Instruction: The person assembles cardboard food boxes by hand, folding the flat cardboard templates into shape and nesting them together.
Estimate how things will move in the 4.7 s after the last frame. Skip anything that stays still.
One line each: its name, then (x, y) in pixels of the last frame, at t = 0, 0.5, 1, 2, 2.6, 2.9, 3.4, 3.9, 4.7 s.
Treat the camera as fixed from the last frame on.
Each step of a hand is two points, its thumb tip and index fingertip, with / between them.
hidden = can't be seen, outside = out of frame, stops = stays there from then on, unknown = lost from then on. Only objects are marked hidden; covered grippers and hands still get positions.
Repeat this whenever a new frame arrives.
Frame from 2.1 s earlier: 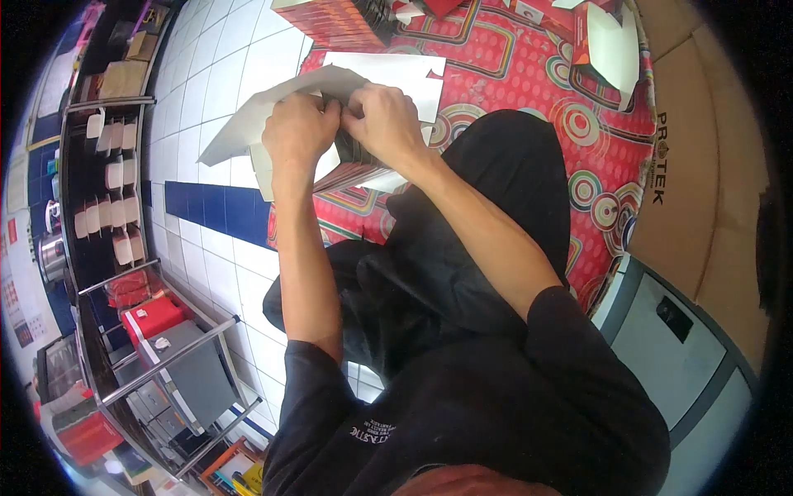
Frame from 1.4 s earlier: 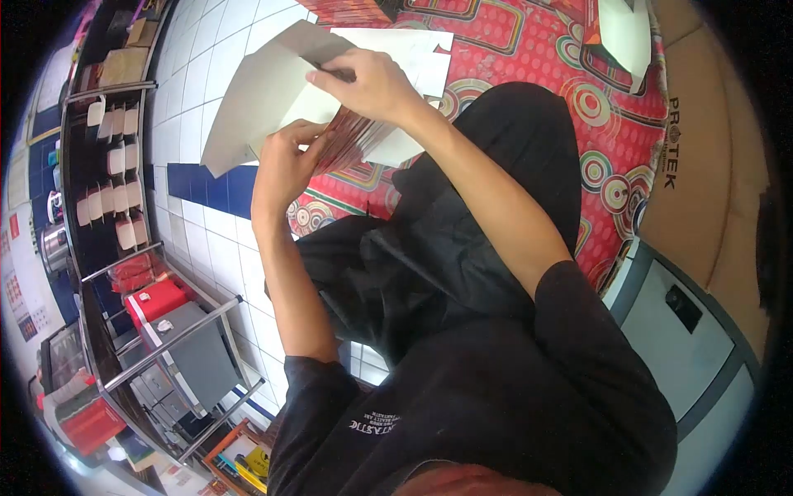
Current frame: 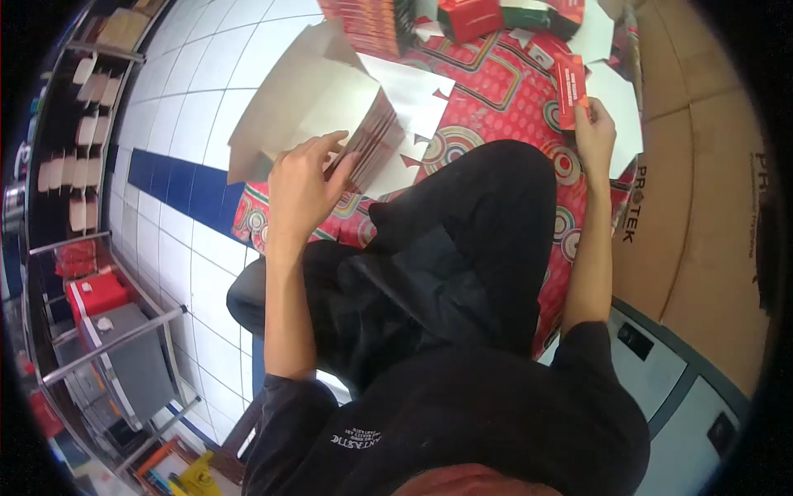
stack of nested red food boxes: (347, 130) (257, 106) (268, 176) (267, 180) (266, 181) (265, 178) (271, 172) (303, 161) (299, 154)
red and green open food box: (595, 105) (246, 181) (178, 217) (180, 223) (185, 221) (182, 219) (184, 211) (189, 193) (190, 175)
left hand: (352, 157)/(343, 137) (280, 181)/(261, 155) (278, 181)/(271, 165) (291, 195)/(288, 186) (288, 197)/(286, 186) (288, 199)/(283, 186) (288, 195)/(273, 179) (293, 191)/(276, 176) (293, 192)/(253, 162)
right hand: (573, 104)/(580, 101) (378, 139)/(349, 140) (281, 197)/(278, 180) (287, 192)/(288, 182) (288, 190)/(289, 180) (275, 179)/(276, 161) (279, 175)/(282, 159) (331, 67)/(322, 45) (338, 61)/(322, 48)

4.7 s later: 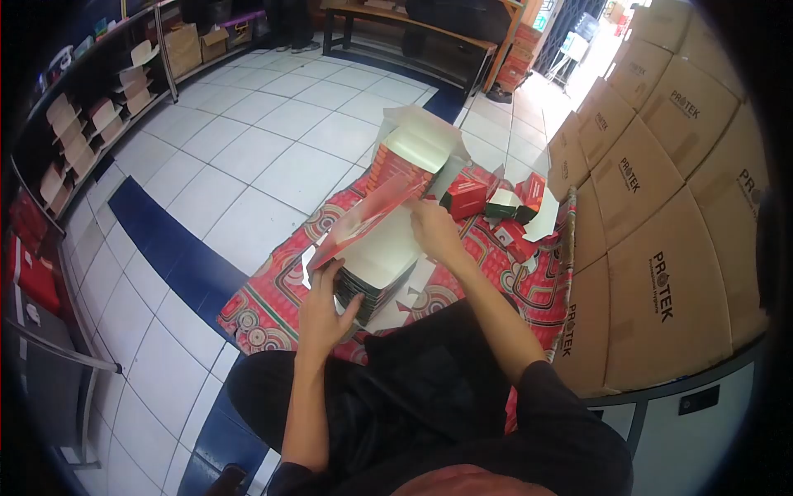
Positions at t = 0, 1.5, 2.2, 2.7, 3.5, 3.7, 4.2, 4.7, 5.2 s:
stack of nested red food boxes: (372, 270) (365, 254) stops
red and green open food box: (378, 242) (339, 213) (338, 209) (339, 209) (340, 209) (340, 209) (341, 209) (345, 210) (349, 214)
left hand: (362, 297)/(341, 261) (359, 272)/(309, 225) stops
right hand: (416, 217)/(405, 202) (411, 297)/(392, 285) (401, 285)/(391, 279) (400, 282)/(389, 272) (401, 271)/(388, 259) (401, 270)/(388, 256) (401, 266)/(389, 244) (401, 263)/(391, 236) (402, 263)/(392, 234)

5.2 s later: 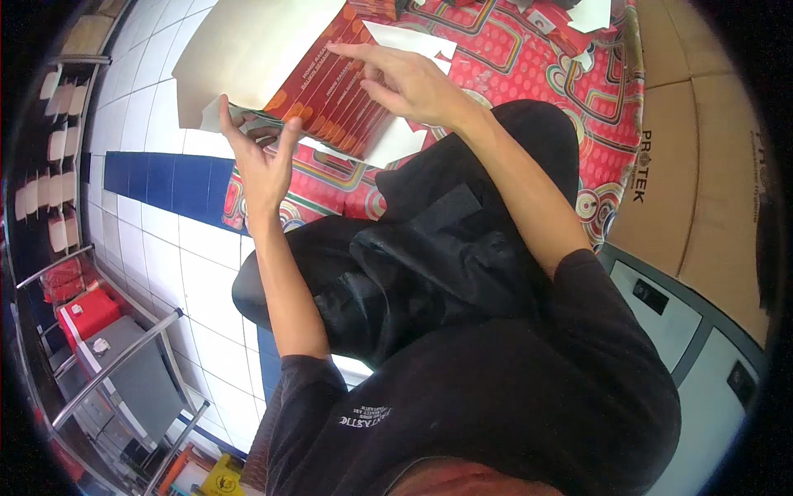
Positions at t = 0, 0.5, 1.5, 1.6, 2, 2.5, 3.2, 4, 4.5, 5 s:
stack of nested red food boxes: (312, 84) (316, 83) (332, 85) (333, 83) (333, 83) (327, 79) (320, 82) stops
red and green open food box: (260, 55) (263, 53) (270, 54) (272, 52) (275, 53) (278, 51) (271, 54) stops
right hand: (370, 83)/(335, 49) (371, 76)/(339, 48) (423, 119)/(409, 117) (416, 127)/(398, 126) (416, 128)/(396, 126) (409, 116)/(385, 112) (399, 102)/(380, 99) (384, 82)/(365, 80) (378, 80)/(357, 73) (377, 85)/(348, 64)

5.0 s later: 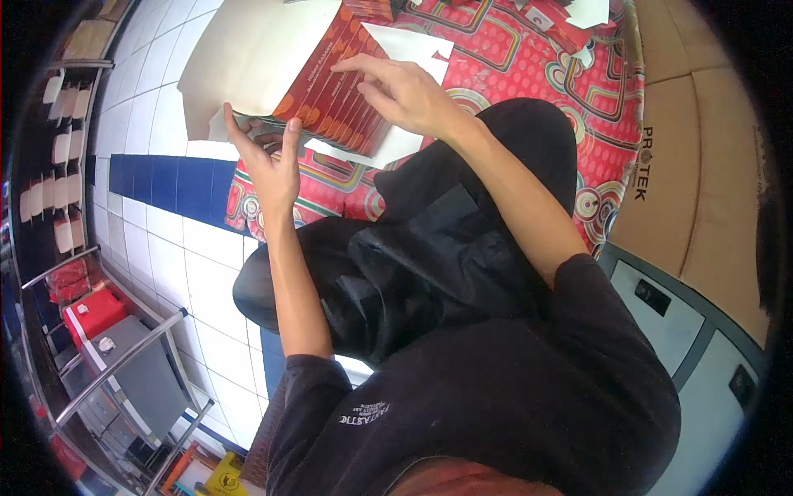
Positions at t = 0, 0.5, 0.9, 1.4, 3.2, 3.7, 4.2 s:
stack of nested red food boxes: (312, 84) (302, 86) (306, 100) (320, 89) (327, 101) (333, 91) (340, 79)
red and green open food box: (264, 57) (272, 61) (299, 57) (571, 22) (535, 62) stops
left hand: (299, 119)/(231, 107) (315, 124)/(238, 108) (342, 135)/(252, 115) (350, 137)/(275, 114) (370, 145)/(358, 147) unknown
right hand: (368, 87)/(340, 67) (340, 92)/(319, 72) (309, 133)/(314, 123) (562, 58)/(567, 59) (461, 2)/(464, 3) unknown

